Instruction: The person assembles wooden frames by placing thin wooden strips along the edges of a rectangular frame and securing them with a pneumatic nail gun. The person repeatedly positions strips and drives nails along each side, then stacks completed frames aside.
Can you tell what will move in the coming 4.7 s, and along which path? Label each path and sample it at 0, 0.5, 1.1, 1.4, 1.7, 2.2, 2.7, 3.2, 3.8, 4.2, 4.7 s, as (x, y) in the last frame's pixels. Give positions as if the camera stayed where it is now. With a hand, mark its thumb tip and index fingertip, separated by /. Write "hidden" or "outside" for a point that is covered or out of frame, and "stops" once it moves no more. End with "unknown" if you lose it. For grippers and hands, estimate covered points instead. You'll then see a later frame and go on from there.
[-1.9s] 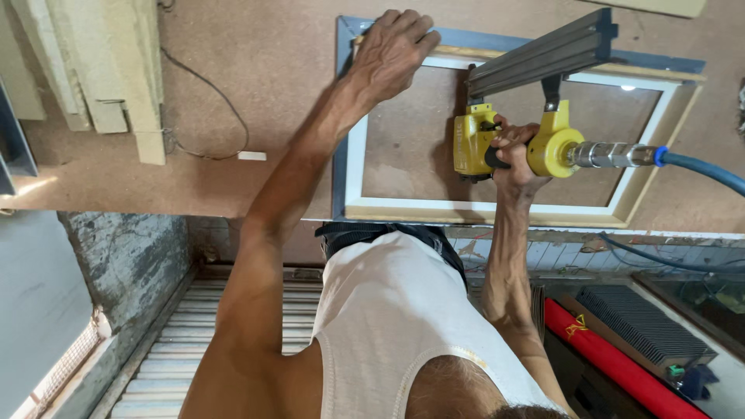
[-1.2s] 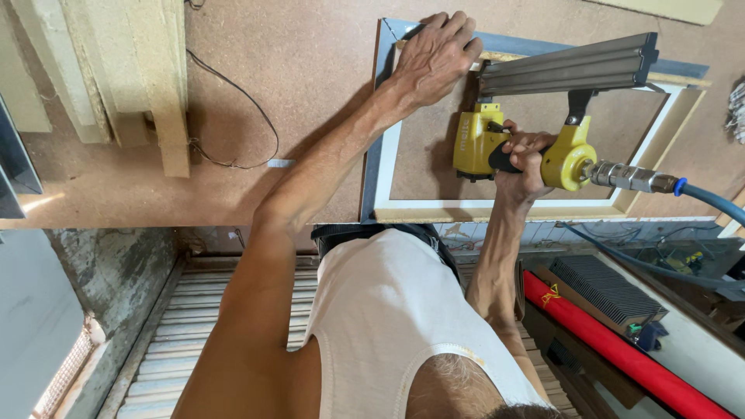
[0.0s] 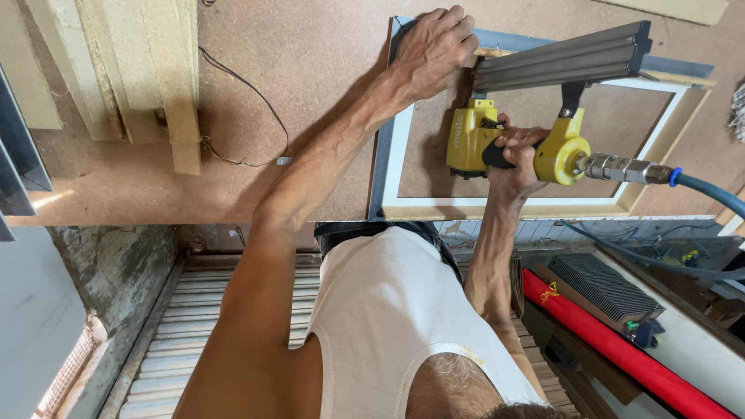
yellow pneumatic nail gun: (518, 135) (520, 136) (505, 152) (496, 163) (460, 146) (452, 160) (468, 170) (471, 168) (429, 107) (420, 108) (416, 146)
short wooden strip: hidden hidden hidden hidden hidden (180, 89) (292, 126) (315, 129) (330, 130) (332, 132) (331, 138)
long wooden strip: (553, 63) (559, 60) (501, 94) stops
left hand: (450, 48)/(464, 42) (455, 46)/(465, 40) (408, 47)/(412, 29) unknown
right hand: (513, 148)/(525, 142) (518, 152)/(527, 148) (517, 157)/(520, 155) (500, 167)/(506, 169) (463, 149)/(471, 141) (452, 163)/(457, 156) (466, 173)/(471, 163) (473, 174)/(477, 166) (441, 115)/(435, 111) (437, 113)/(438, 118) (433, 156)/(429, 150)

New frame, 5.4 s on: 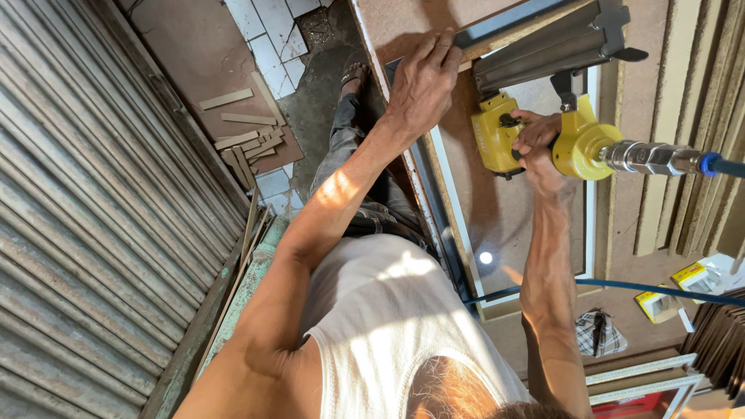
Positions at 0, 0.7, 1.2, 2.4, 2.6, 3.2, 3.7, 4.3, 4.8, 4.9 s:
yellow pneumatic nail gun: (533, 128) (538, 164) (542, 346) hidden hidden hidden (655, 338) stops
grey and white picture frame: (512, 157) (517, 160) (552, 186) hidden hidden hidden hidden hidden hidden hidden
short wooden strip: (489, 44) (509, 44) (540, 50) hidden hidden hidden hidden hidden hidden hidden
long wooden strip: (608, 145) (621, 163) (684, 215) hidden hidden hidden hidden hidden hidden hidden
left hand: (432, 72)/(449, 46) (452, 69)/(462, 51) (538, 47)/(527, 63) unknown
right hand: (527, 147)/(539, 144) (530, 178)/(547, 176) (563, 369)/(565, 370) outside unknown

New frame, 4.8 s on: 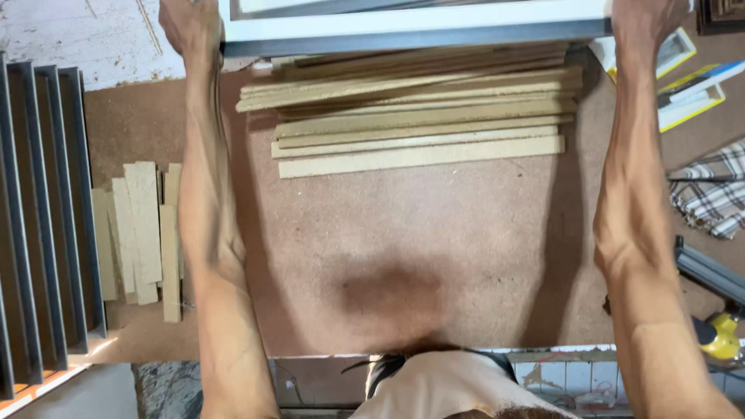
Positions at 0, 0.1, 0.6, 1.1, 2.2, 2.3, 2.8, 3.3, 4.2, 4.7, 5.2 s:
yellow pneumatic nail gun: (712, 320) (712, 320) (712, 320) (712, 320) (638, 237) (635, 238) (630, 237) (633, 236) (617, 231) (534, 214) (479, 197)
grey and white picture frame: (413, 9) (411, 48) (426, 241) (419, 236) stops
long wooden strip: (421, 157) (421, 157) (421, 157) (415, 139) (419, 146) (418, 152) (424, 162) (420, 157) (430, 184) (417, 185) (405, 186)
left hand: outside/(203, 9) (210, 63)/(201, 72) (293, 293)/(284, 300) (389, 154)/(386, 139) (404, 156)/(401, 143) (414, 162)/(407, 149) (405, 158)/(412, 155) (404, 158)/(411, 152) (418, 186)/(430, 176) (423, 187)/(436, 175) (424, 185)/(435, 174)
right hand: outside (608, 73)/(612, 74) (567, 282)/(575, 282) (665, 272)/(653, 271) (660, 239)/(689, 231) (656, 239)/(679, 233) (652, 242)/(675, 231) (649, 242)/(664, 236) (645, 242)/(658, 234) (590, 239)/(597, 232) (547, 226)/(555, 219)

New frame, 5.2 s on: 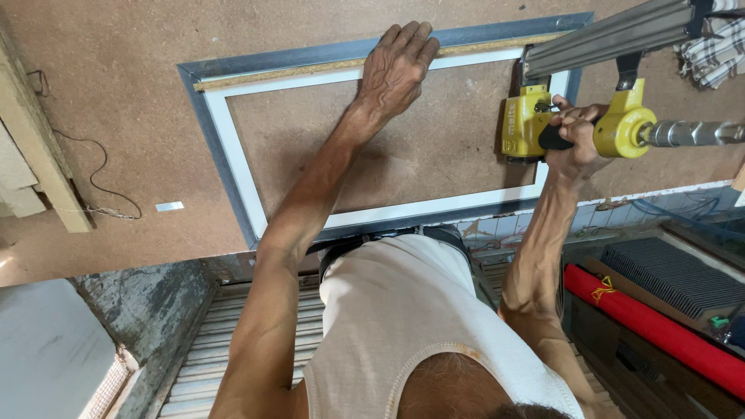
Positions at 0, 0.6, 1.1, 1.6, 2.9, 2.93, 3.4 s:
yellow pneumatic nail gun: (565, 116) (515, 130) (470, 130) (454, 140) (364, 139) stops
long wooden strip: (390, 59) (378, 62) (379, 64) (384, 63) (392, 50) (392, 51) (373, 59)
left hand: (413, 55)/(430, 39) (410, 55)/(428, 37) (379, 62)/(392, 49) (377, 58)/(389, 52) (311, 64)/(313, 53) (311, 62)/(314, 53) (98, 114)/(57, 91)
right hand: (574, 125)/(587, 116) (521, 137)/(525, 137) (471, 137)/(478, 120) (452, 149)/(461, 139) (370, 152)/(371, 143) stops

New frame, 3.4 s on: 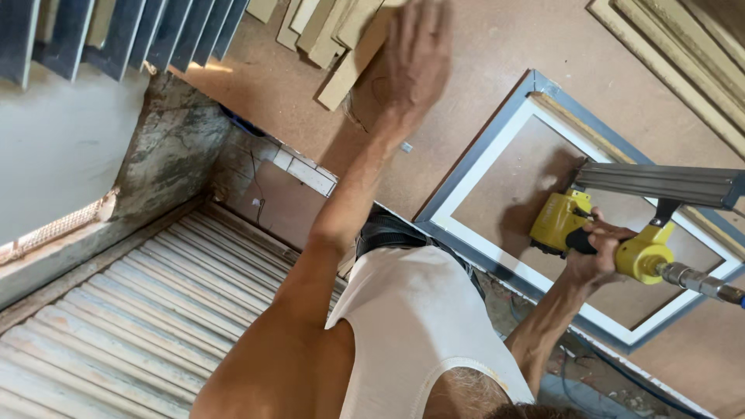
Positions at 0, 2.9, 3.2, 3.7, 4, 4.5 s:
yellow pneumatic nail gun: (600, 227) (584, 246) (588, 244) (585, 243) (585, 244) (583, 236)
short wooden strip: (361, 56) (404, 198) (417, 145) (418, 151) (411, 168) (389, 187)
left hand: (432, 36)/(443, 2) (400, 175)/(389, 156) (424, 131)/(416, 125) (410, 154)/(405, 155) (406, 177)/(411, 177) unknown
right hand: (600, 238)/(609, 238) (578, 248)/(592, 243) (581, 247)/(595, 238) (581, 247)/(590, 245) (579, 249)/(600, 235) (576, 241)/(597, 235)

